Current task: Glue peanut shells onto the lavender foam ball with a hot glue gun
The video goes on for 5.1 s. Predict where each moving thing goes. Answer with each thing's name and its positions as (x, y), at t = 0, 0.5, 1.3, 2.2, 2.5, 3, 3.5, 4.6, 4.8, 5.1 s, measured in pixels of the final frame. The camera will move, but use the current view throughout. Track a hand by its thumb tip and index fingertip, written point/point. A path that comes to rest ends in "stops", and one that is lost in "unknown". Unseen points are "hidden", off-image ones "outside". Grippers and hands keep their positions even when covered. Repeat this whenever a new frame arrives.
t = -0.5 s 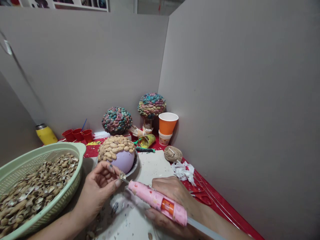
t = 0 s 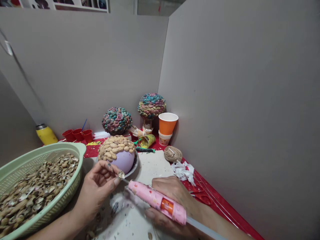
pink hot glue gun: (159, 202) (159, 202) (158, 200) (154, 173) (153, 178) (158, 181) stops
peanut shell piece: (121, 175) (120, 174) (119, 174) (108, 168) (105, 164) (102, 162) (100, 160) hidden hidden hidden
left hand: (119, 177)/(112, 173) (118, 176)/(110, 172) (116, 175)/(110, 171) (105, 169)/(99, 164) (103, 166)/(97, 162) (100, 165)/(93, 164) (97, 164)/(91, 162) (110, 161)/(115, 156) (111, 162)/(116, 157) (112, 161)/(118, 157)
right hand: (147, 215)/(158, 210) (147, 213)/(157, 209) (146, 210)/(157, 206) (155, 178)/(159, 174) (155, 177)/(159, 172) (120, 151)/(115, 133) (114, 147)/(113, 136) stops

